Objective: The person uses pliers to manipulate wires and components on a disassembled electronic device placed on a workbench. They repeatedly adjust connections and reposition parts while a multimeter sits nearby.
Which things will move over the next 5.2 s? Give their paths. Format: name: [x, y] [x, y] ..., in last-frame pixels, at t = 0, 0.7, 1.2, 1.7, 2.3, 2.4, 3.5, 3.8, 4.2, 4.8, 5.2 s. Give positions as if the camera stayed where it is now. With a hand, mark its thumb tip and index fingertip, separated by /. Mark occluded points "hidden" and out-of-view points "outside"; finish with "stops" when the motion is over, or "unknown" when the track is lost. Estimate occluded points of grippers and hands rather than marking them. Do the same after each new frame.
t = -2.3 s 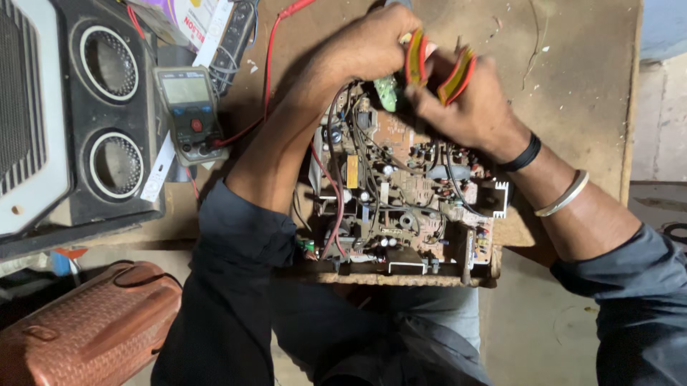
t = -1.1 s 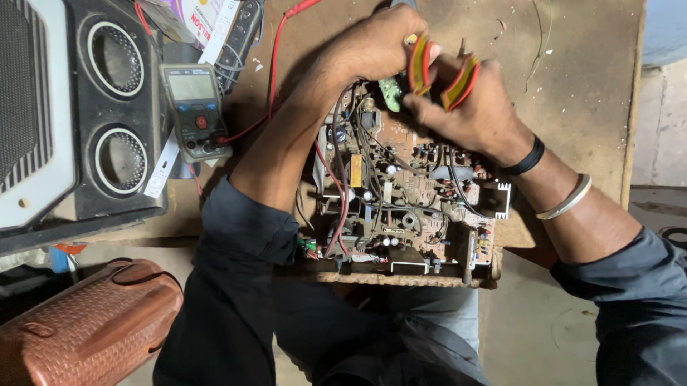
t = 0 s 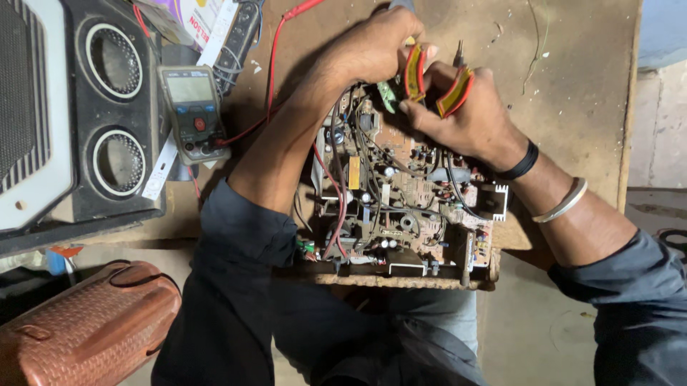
red and yellow pliers: [430, 92] [440, 81] [438, 82] [436, 88] [431, 92] [438, 80] [433, 90] [438, 84] stops
left hand: [428, 50]/[410, 53] [426, 55]/[431, 51] [436, 60]/[431, 50] [432, 51]/[419, 56] [432, 54]/[413, 58] [423, 64]/[427, 59] [431, 55]/[420, 61] [427, 62]/[430, 64] [431, 55]/[426, 63] [428, 56]/[411, 57] [424, 59]/[428, 56]

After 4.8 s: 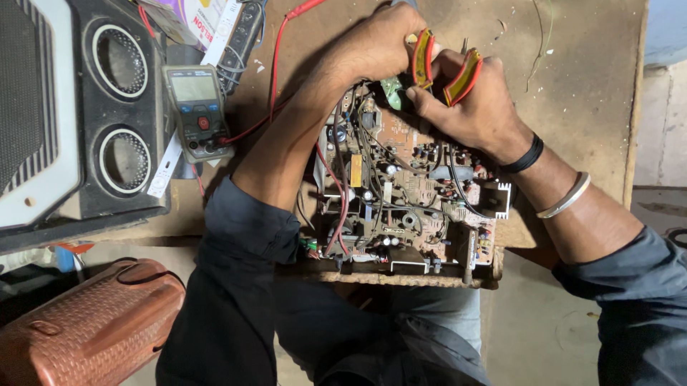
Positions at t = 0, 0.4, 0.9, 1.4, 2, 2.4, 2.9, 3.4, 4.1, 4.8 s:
red and yellow pliers: [439, 83] [439, 80] [435, 86] [431, 91] [439, 88] [457, 67] [454, 72] [450, 58] [450, 63] [439, 78]
black multimeter probe: [464, 50] [463, 47] [461, 51] [461, 55] [464, 56] hidden hidden hidden [504, 41] [459, 46]
left hand: [427, 55]/[411, 56] [424, 58]/[428, 55] [437, 53]/[425, 60] [433, 50]/[413, 56] [427, 50]/[433, 44] [414, 55]/[415, 47] [413, 57]/[423, 56] [430, 54]/[432, 58] [430, 56]/[426, 55] [422, 61]/[430, 57]
right hand: [409, 99]/[428, 83] [412, 94]/[427, 78] [413, 102]/[424, 90] [411, 103]/[422, 91] [415, 101]/[436, 99] [431, 77]/[440, 78] [425, 81]/[439, 85] [430, 82]/[445, 75] [432, 92]/[447, 78] [414, 90]/[430, 88]

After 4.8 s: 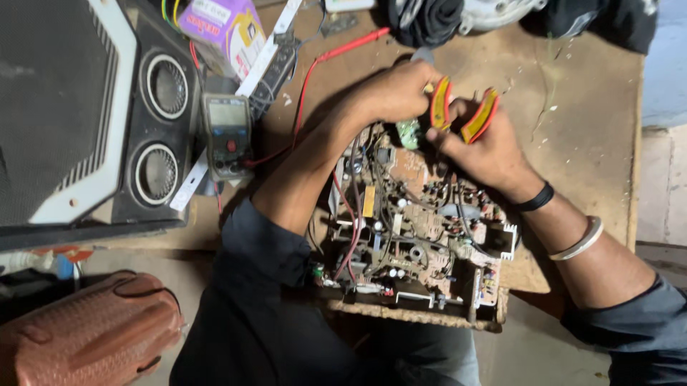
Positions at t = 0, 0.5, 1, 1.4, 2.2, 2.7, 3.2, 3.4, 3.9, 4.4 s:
red and yellow pliers: [455, 125] [447, 136] [450, 126] [451, 127] [452, 128] [443, 133] [452, 130] [450, 134] [445, 133] [450, 128]
left hand: [440, 109]/[447, 107] [446, 108]/[435, 107] [446, 109]/[437, 97] [442, 111]/[444, 98] [442, 110]/[439, 96] [452, 102]/[432, 104] [456, 111]/[442, 99] [456, 113]/[444, 101] [446, 102]/[431, 99] [445, 104]/[439, 98]
right hand: [432, 134]/[447, 133] [427, 143]/[445, 138] [425, 139]/[440, 133] [424, 139]/[437, 134] [427, 141]/[437, 130] [427, 136]/[436, 123] [428, 138]/[435, 134] [424, 139]/[435, 128] [427, 137]/[434, 122] [432, 131]/[444, 125]

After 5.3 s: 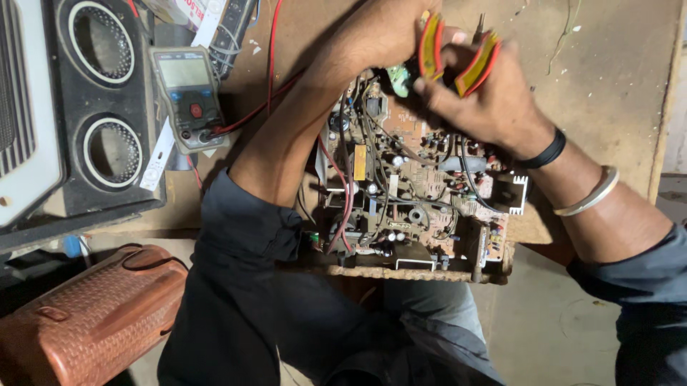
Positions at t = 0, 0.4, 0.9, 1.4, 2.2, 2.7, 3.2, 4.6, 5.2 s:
red and yellow pliers: [448, 73] [446, 74] [455, 66] [448, 70] [451, 64] [449, 60] [446, 62] [472, 68] [459, 67]
black multimeter probe: [478, 34] [479, 36] [483, 33] [481, 30] [482, 26] hidden hidden [538, 42] hidden
left hand: [460, 37]/[426, 38] [460, 39]/[426, 42] [446, 40]/[430, 24] [449, 39]/[424, 27] [454, 32]/[427, 21] [454, 33]/[426, 25] [451, 36]/[421, 27] [458, 45]/[447, 36] [446, 27]/[435, 23]
right hand: [425, 83]/[438, 59] [422, 80]/[436, 66] [422, 76]/[434, 61] [426, 79]/[436, 58] [428, 77]/[438, 63] [426, 74]/[437, 64] [423, 76]/[425, 50] [460, 92]/[462, 42] [433, 84]/[439, 60]

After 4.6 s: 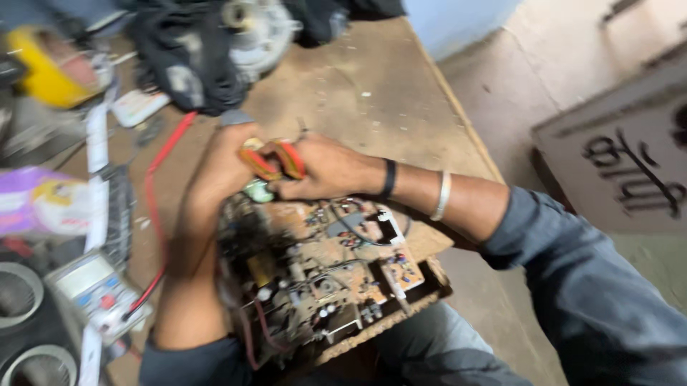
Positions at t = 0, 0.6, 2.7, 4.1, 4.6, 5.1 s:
small green circuit board: [259, 191] [258, 185] [263, 188] hidden hidden [272, 184]
left hand: [274, 152]/[263, 151] [262, 144]/[255, 144] [264, 137]/[262, 135] unknown
right hand: [277, 188]/[259, 158] [263, 189]/[261, 171] [264, 192]/[282, 183] [259, 186]/[285, 180] [259, 188]/[273, 181] [259, 190]/[274, 183]

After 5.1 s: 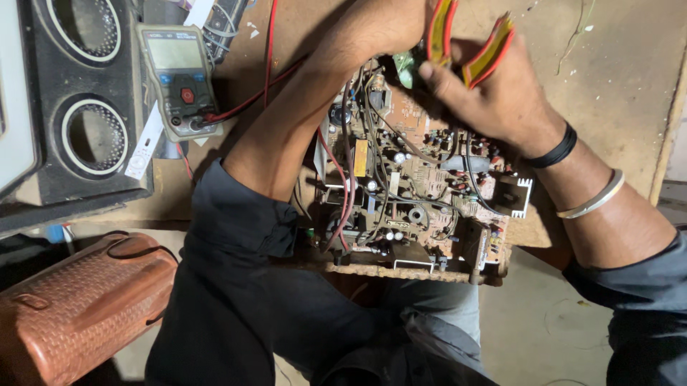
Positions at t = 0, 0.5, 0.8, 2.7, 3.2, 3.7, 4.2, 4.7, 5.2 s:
red and yellow pliers: [455, 61] [464, 58] [526, 23] [510, 29] [490, 39] [464, 59] [462, 58] [474, 45] [477, 52]
black multimeter probe: hidden hidden [488, 72] [493, 73] [483, 102] [503, 79] [524, 56] [545, 32] [560, 35]
right hand: [431, 68]/[445, 71] [437, 66]/[448, 59] [491, 30]/[481, 30] [503, 16]/[491, 18] [467, 44]/[466, 28] [441, 65]/[459, 47] [444, 66]/[461, 55] [459, 66]/[473, 38] [463, 83]/[478, 56]

